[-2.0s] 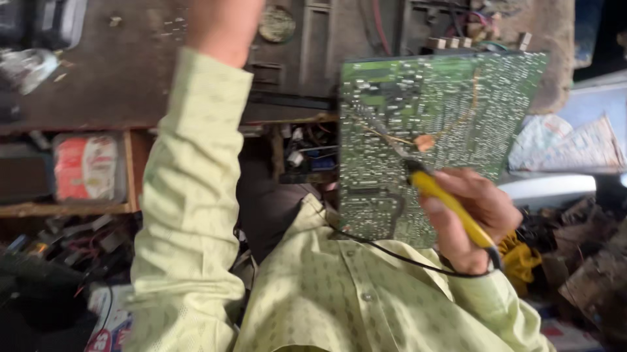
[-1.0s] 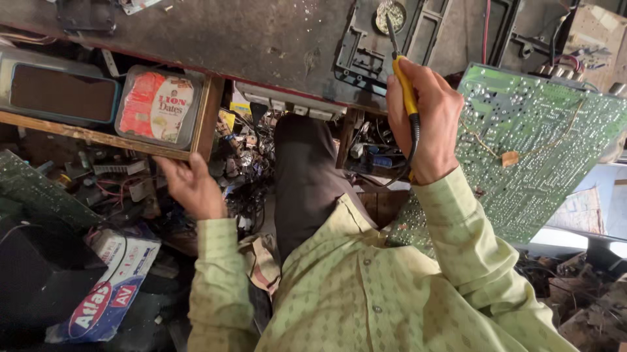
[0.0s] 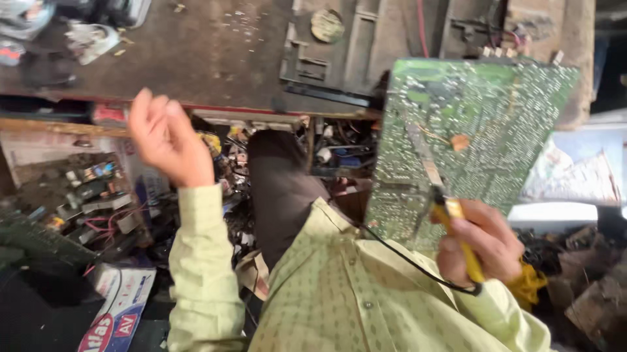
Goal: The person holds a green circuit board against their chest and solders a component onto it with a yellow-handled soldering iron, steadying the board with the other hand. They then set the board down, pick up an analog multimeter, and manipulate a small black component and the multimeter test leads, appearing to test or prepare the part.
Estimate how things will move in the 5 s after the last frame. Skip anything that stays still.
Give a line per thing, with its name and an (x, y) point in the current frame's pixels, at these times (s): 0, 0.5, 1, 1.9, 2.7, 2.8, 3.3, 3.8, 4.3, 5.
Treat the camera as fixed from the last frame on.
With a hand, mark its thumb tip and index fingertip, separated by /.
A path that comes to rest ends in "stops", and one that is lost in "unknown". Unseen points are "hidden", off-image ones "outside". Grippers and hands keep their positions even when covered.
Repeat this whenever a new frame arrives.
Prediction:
yellow-handled soldering iron: (447, 207) (513, 189) (503, 162) (505, 159) (611, 250) (596, 239) (504, 178) (516, 170) (500, 166) (503, 168)
green circuit board with yellow wire: (460, 149) (466, 148) (465, 142) (449, 148) (449, 148) (449, 148) (450, 156) stops
left hand: (174, 99)/(151, 87) (479, 48)/(463, 50) (482, 38)/(443, 56) (401, 39)/(397, 38) (351, 233)/(355, 222) (337, 201)/(334, 195) (466, 58)/(461, 43) (468, 57)/(475, 41) (477, 55)/(479, 56) (472, 59)/(476, 41)
right hand: (446, 222)/(456, 209) (515, 202)/(533, 190) (512, 173)/(520, 162) (509, 176)/(522, 165) (595, 258)/(583, 255) (605, 257)/(589, 257) (509, 189)/(522, 179) (520, 183)/(532, 175) (508, 179)/(518, 171) (510, 182)/(519, 170)

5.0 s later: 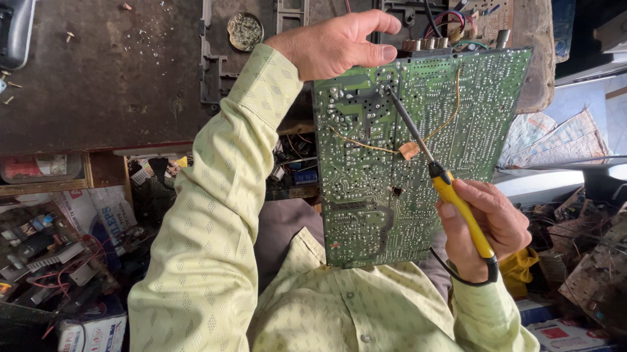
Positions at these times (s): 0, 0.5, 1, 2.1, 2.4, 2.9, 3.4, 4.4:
yellow-handled soldering iron: (442, 182) (443, 183) (440, 174) (435, 163) (424, 165) (413, 165) (422, 168) (445, 163)
green circuit board with yellow wire: (411, 156) (412, 156) (412, 151) (409, 146) (405, 145) (396, 147) stops
left hand: (392, 55)/(400, 30) (397, 55)/(406, 33) (397, 48)/(405, 22) (388, 34)/outside (385, 29)/outside (377, 27)/outside (375, 26)/outside (376, 31)/outside
right hand: (451, 198)/(460, 183) (442, 201)/(454, 183) (438, 199)/(445, 179) (436, 190)/(450, 165) (424, 186)/(440, 161) (410, 190)/(427, 165) (426, 193)/(441, 172) (462, 183)/(460, 164)

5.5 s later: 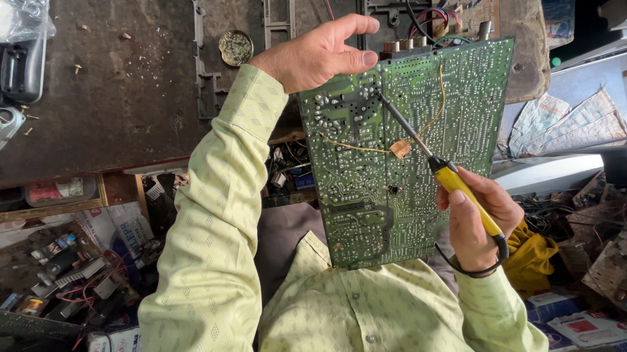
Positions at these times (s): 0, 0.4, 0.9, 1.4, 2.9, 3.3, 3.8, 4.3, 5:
yellow-handled soldering iron: (446, 175) (456, 169) (449, 168) (448, 168) (446, 178) (445, 179) (449, 184) (438, 182) (436, 188)
left hand: (372, 62)/(378, 29) (372, 61)/(378, 27) (373, 62)/(379, 28) (373, 60)/(381, 27) (391, 66)/(388, 75) (385, 64)/(377, 40) (381, 63)/(369, 30) (383, 66)/(370, 29) (389, 67)/(375, 32)
right hand: (461, 194)/(461, 175) (474, 189)/(473, 169) (464, 185)/(465, 166) (460, 183)/(461, 166) (461, 196)/(462, 176) (460, 198)/(462, 176) (466, 203)/(464, 185) (454, 200)/(457, 180) (445, 204)/(452, 185)

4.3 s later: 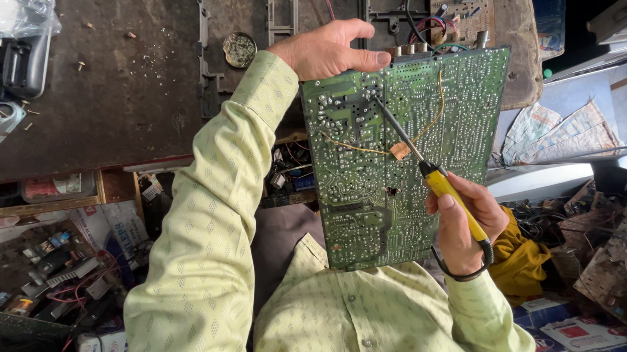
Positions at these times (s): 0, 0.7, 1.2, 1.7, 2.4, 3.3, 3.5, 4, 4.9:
yellow-handled soldering iron: (434, 179) (432, 185) (457, 176) (441, 180) (442, 186) (430, 194) (427, 195) (432, 194) (457, 196)
green circuit board with yellow wire: (402, 158) (403, 160) (405, 161) (407, 162) (408, 167) (409, 169) stops
left hand: (381, 62)/(368, 29) (386, 63)/(373, 31) (369, 73)/(378, 31) (369, 76)/(379, 31) (372, 81)/(379, 37) (375, 85)/(385, 41) (374, 86)/(384, 41) (377, 86)/(382, 45) (379, 87)/(378, 50)
right hand: (449, 197)/(452, 177) (441, 200)/(448, 182) (474, 193)/(473, 177) (451, 196)/(457, 181) (451, 201)/(460, 184) (438, 211)/(446, 192) (433, 210)/(443, 193) (439, 210)/(448, 194) (468, 215)/(476, 198)

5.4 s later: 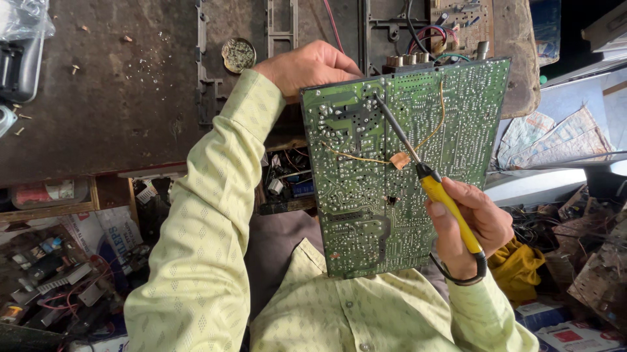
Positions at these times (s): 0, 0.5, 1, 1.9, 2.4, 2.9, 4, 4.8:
yellow-handled soldering iron: (430, 183) (422, 185) (430, 183) (429, 176) (431, 178) (437, 192) (445, 194) (436, 192)
left hand: (356, 82)/(365, 86) (357, 80)/(366, 85) (359, 82)/(367, 86) (360, 91)/(373, 86) (366, 82)/(373, 77) (371, 83)/(378, 79) stops
right hand: (441, 198)/(449, 180) (423, 207)/(434, 188) (431, 209)/(435, 185) (430, 203)/(435, 179) (434, 203)/(443, 180) (443, 209)/(456, 189) (450, 214)/(460, 193) (437, 218)/(444, 195)

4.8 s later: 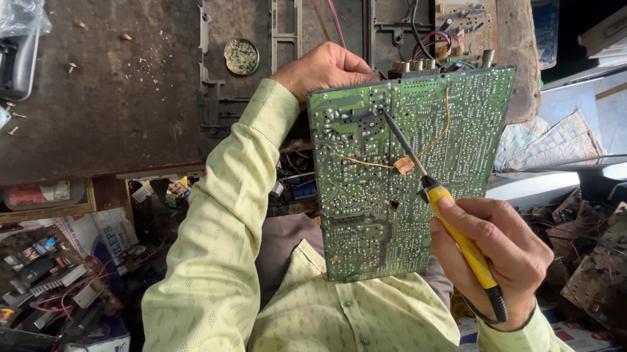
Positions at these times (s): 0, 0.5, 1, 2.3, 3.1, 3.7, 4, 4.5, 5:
yellow-handled soldering iron: (438, 197) (434, 196) (438, 192) (438, 186) (507, 264) (216, 216) (264, 147) (265, 146) (490, 278)
small black component with metal pins: hidden hidden hidden (323, 13) (205, 142) (112, 177) (144, 170) (186, 162) (366, 155)
left hand: (372, 81)/(376, 83) (371, 82)/(377, 84) (371, 83)/(377, 85) (316, 5)/(315, 5) (187, 139)/(191, 136) (95, 180)/(89, 162) (132, 170)/(137, 149) (171, 162)/(180, 143) (355, 151)/(370, 140)
right hand: (439, 223)/(447, 199) (436, 218)/(443, 199) (440, 214)/(448, 193) (442, 211)/(451, 188) (532, 282)/(538, 264) (233, 228)/(221, 218) (275, 165)/(262, 150) (273, 160)/(266, 146) (493, 300)/(501, 283)

